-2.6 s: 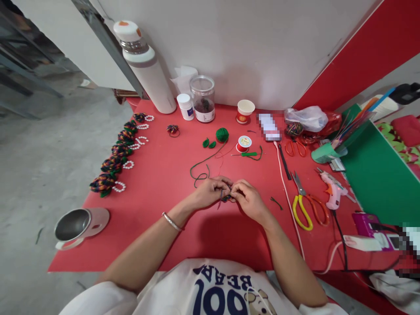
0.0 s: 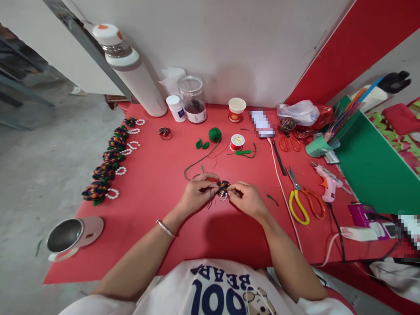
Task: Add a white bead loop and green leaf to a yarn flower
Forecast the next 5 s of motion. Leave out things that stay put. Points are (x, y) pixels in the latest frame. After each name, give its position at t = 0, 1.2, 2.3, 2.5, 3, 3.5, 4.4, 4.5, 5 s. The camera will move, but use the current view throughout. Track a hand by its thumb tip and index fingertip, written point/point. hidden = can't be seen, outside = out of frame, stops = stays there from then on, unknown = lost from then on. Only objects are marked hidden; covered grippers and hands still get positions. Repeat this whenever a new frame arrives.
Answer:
right hand: (230, 193)/(227, 194) (227, 194)/(225, 196) (231, 190)/(223, 182) (226, 193)/(218, 184) (227, 190)/(226, 194) (224, 193)/(222, 190) (224, 194)/(221, 195) stops

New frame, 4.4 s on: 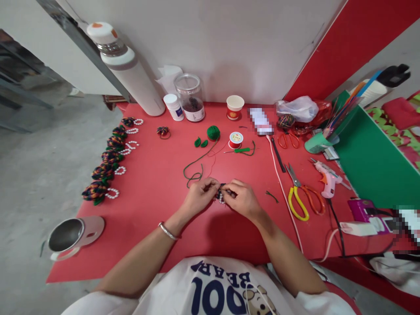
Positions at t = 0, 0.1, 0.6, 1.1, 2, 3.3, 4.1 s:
right hand: (223, 191)/(220, 193) (223, 191)/(220, 192) (224, 191)/(221, 193) (226, 192)/(222, 191) (225, 190)/(221, 192) (230, 187)/(231, 191) (231, 186)/(234, 192)

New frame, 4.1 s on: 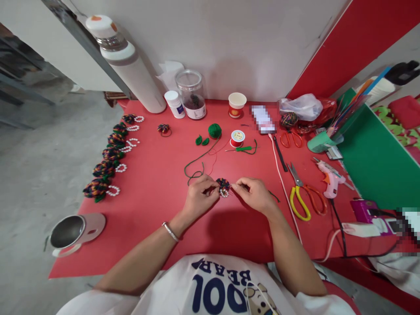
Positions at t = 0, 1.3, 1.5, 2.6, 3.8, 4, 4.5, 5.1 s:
left hand: (216, 188)/(221, 189) (217, 186)/(218, 193) (217, 186)/(218, 193) (220, 185)/(220, 190) (220, 186)/(223, 189) (220, 188)/(225, 190) (221, 188)/(224, 192) (224, 192)/(226, 195)
right hand: (232, 185)/(236, 191) (234, 182)/(232, 188) (235, 180)/(234, 186) (224, 191)/(216, 180) (237, 177)/(234, 182) (237, 177)/(234, 181) (240, 174)/(239, 178) (232, 179)/(229, 182)

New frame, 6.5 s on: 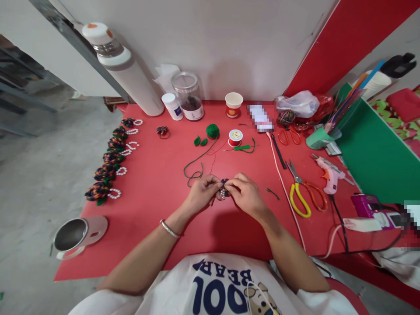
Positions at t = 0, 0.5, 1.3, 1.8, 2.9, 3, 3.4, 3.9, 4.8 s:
multicolored yarn flower with white bead loop: (224, 189) (223, 189) (228, 185) (231, 185) (230, 179) (230, 179) (234, 176) (231, 179) (229, 179)
left hand: (226, 182)/(221, 187) (225, 181)/(221, 187) (230, 195)/(229, 191) (221, 190)/(225, 191) (228, 186)/(221, 179) (229, 186)/(223, 182) (230, 184)/(228, 185) (232, 188)/(228, 179) (231, 188)/(229, 180)
right hand: (227, 186)/(225, 189) (228, 185)/(225, 188) (232, 181)/(227, 176) (228, 186)/(225, 174) (230, 182)/(230, 176) (231, 181)/(231, 175) (236, 176)/(237, 172) (230, 181)/(230, 174) (227, 180)/(227, 176)

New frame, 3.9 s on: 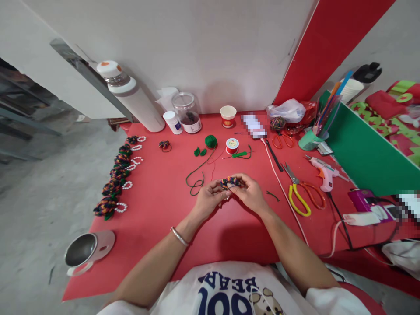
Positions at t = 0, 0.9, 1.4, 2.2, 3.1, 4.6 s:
multicolored yarn flower with white bead loop: (231, 184) (229, 184) (225, 183) (220, 180) (225, 182) (220, 179)
left hand: (233, 192)/(228, 185) (231, 192)/(229, 185) (228, 189)/(225, 184) (222, 186)/(216, 183) (227, 189)/(223, 185) (224, 185)/(222, 182)
right hand: (229, 185)/(230, 180) (227, 185)/(227, 182) (229, 188)/(228, 176) (231, 190)/(230, 194) (228, 187)/(225, 189) (230, 187)/(223, 181)

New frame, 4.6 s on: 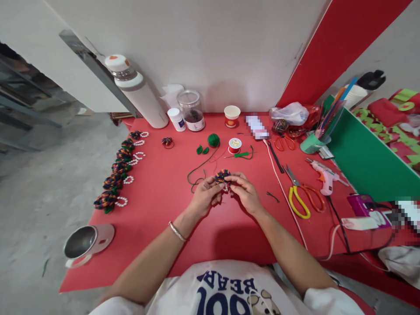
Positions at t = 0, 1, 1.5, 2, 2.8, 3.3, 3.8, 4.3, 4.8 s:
multicolored yarn flower with white bead loop: (222, 178) (224, 178) (225, 178) (224, 182) (225, 188) (226, 186) stops
right hand: (232, 186)/(225, 180) (232, 185)/(226, 177) (231, 185)/(226, 179) (230, 184)/(227, 182) (232, 189)/(225, 180) (237, 183)/(231, 173) (235, 184)/(231, 169) (233, 188)/(225, 172) (233, 188)/(226, 172)

